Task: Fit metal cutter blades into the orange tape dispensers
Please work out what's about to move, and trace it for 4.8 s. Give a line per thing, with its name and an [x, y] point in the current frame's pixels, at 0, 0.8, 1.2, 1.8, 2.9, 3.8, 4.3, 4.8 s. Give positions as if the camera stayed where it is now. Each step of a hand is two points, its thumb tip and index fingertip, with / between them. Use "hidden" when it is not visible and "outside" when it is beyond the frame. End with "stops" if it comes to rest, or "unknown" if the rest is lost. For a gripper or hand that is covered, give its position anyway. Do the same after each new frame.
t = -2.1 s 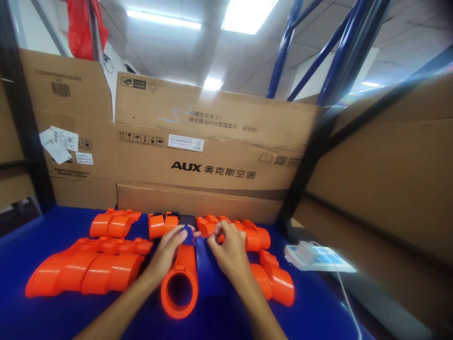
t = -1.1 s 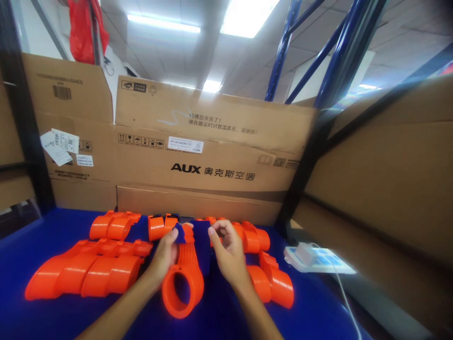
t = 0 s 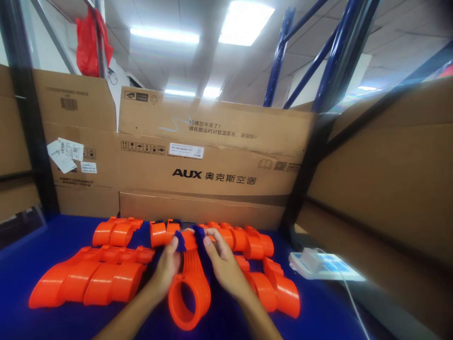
orange tape dispenser: [189, 285] [196, 261] [197, 261] [183, 240] [179, 243] [189, 233] [197, 240] [170, 237]
blue plastic side plate: [201, 246] [196, 236] [197, 236] [199, 247] [198, 252] [206, 240] [210, 226] hidden
right hand: [205, 236]/[201, 235] [202, 243]/[200, 228] [203, 242]/[199, 228] [197, 259]/[199, 229] [197, 261]/[195, 235] [205, 249]/[208, 224] [221, 231]/[207, 223] [230, 229]/[212, 225]

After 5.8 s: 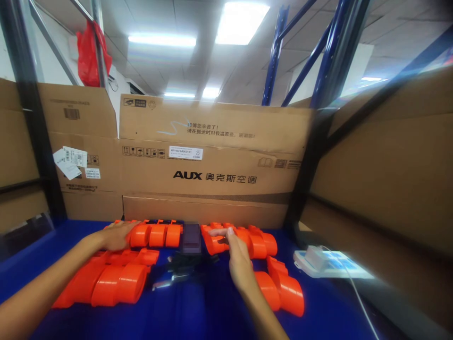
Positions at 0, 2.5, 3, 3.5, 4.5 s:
orange tape dispenser: hidden [158, 253] [160, 254] [164, 254] [185, 267]
left hand: [131, 238]/[145, 223] [153, 219]/[164, 233] [158, 220]/[167, 235] [162, 219]/[170, 235] [187, 233]/[189, 246]
right hand: [230, 228]/[213, 233] [168, 276]/[165, 271] unknown

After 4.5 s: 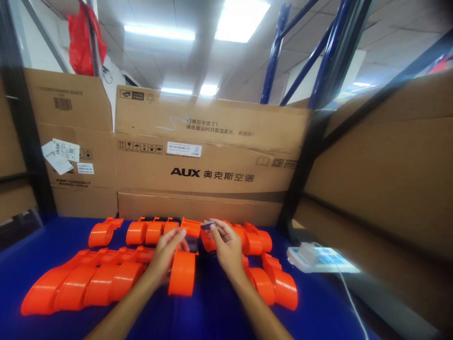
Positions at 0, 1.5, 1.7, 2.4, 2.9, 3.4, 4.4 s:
orange tape dispenser: [183, 264] [188, 263] [186, 263] [188, 267] [178, 260] [178, 258] [192, 274]
metal cutter blade: [207, 226] [202, 221] [202, 221] [194, 222] [184, 218] [181, 215] hidden
glossy black clip piece: hidden hidden hidden hidden hidden [207, 255] [195, 230]
left hand: [185, 230]/[186, 244] [184, 230]/[187, 244] [184, 230]/[187, 244] [188, 234]/[187, 224] [176, 227]/[175, 220] [175, 226]/[174, 219] [192, 240]/[189, 227]
right hand: [211, 226]/[210, 217] [213, 226]/[210, 222] [213, 227]/[209, 222] [204, 235]/[201, 223] [204, 274]/[201, 269] [204, 259]/[202, 255] [207, 236]/[202, 228]

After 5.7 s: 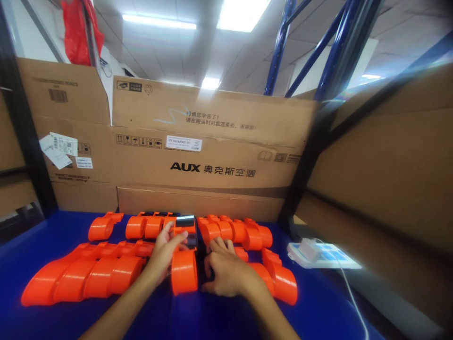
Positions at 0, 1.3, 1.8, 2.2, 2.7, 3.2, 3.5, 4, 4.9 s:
orange tape dispenser: [184, 264] [186, 270] [187, 269] [187, 271] [188, 270] [186, 275] [185, 286] [183, 286] [181, 279]
glossy black clip piece: [185, 221] [188, 224] [188, 224] [189, 225] [189, 225] [191, 228] [197, 236] hidden hidden
small blue plastic cap: hidden [207, 223] [202, 223] [202, 232] [201, 233] [201, 233] [204, 244] hidden hidden
left hand: [187, 231]/[181, 225] [191, 232]/[188, 227] [190, 232]/[188, 226] [191, 233]/[189, 228] [191, 233]/[188, 228] [193, 236]/[192, 224] [199, 248]/[201, 231] [197, 243]/[201, 231] [183, 226]/[193, 224]
right hand: [206, 289]/[209, 278] [210, 229]/[205, 230] [203, 237]/[204, 237] [205, 240]/[202, 239] [204, 240]/[200, 242] [211, 227]/[209, 222] [207, 232]/[202, 222] [198, 235]/[201, 232] [222, 255]/[214, 252]

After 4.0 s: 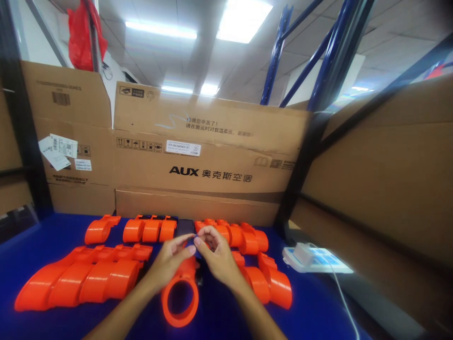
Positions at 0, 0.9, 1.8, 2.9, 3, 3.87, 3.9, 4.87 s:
orange tape dispenser: [180, 289] [180, 282] [187, 280] [201, 252] [201, 252] [184, 238] [184, 238] [178, 243]
blue plastic side plate: hidden hidden [200, 244] [199, 231] [199, 230] [199, 242] [199, 242] [198, 250]
left hand: [195, 246]/[198, 234] [181, 229]/[191, 228] [181, 231]/[193, 229] [183, 231]/[179, 219] [183, 231]/[179, 220] [183, 240]/[179, 218] [184, 240]/[179, 218] [184, 240]/[176, 227]
right hand: [195, 238]/[199, 235] [219, 259]/[211, 256] [202, 232]/[198, 227] [204, 235]/[203, 226] [203, 235]/[202, 226] [198, 256]/[201, 225] [197, 256]/[201, 225] [195, 258]/[197, 232]

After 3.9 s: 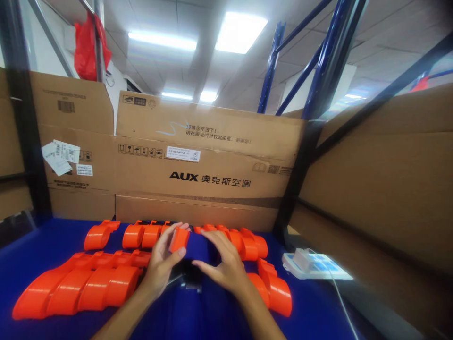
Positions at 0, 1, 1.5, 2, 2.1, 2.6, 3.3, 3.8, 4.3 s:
orange tape dispenser: [184, 244] [179, 249] [200, 249] [165, 226] [145, 218] [119, 221] [117, 235] stops
orange tape dispenser: [99, 236] [99, 236] [99, 236] [99, 236] [99, 236] [99, 236] [99, 236] [110, 226] [130, 207]
glossy black clip piece: hidden hidden [203, 217] [187, 198] [167, 195] hidden hidden hidden hidden
blue plastic side plate: [199, 248] [198, 256] [213, 231] [188, 215] [167, 206] hidden hidden hidden hidden
left hand: [183, 246]/[179, 224] [184, 246]/[176, 233] [202, 271]/[196, 235] [164, 227]/[162, 214] [144, 215]/[140, 205] [123, 212]/[114, 212] [122, 217]/[113, 214] unknown
right hand: [197, 262]/[201, 231] [195, 264]/[197, 238] [218, 241]/[210, 226] [225, 235]/[209, 226] [226, 232]/[210, 227] [229, 231]/[208, 232] [232, 229]/[211, 233] [233, 228]/[212, 236] [217, 231]/[207, 231]

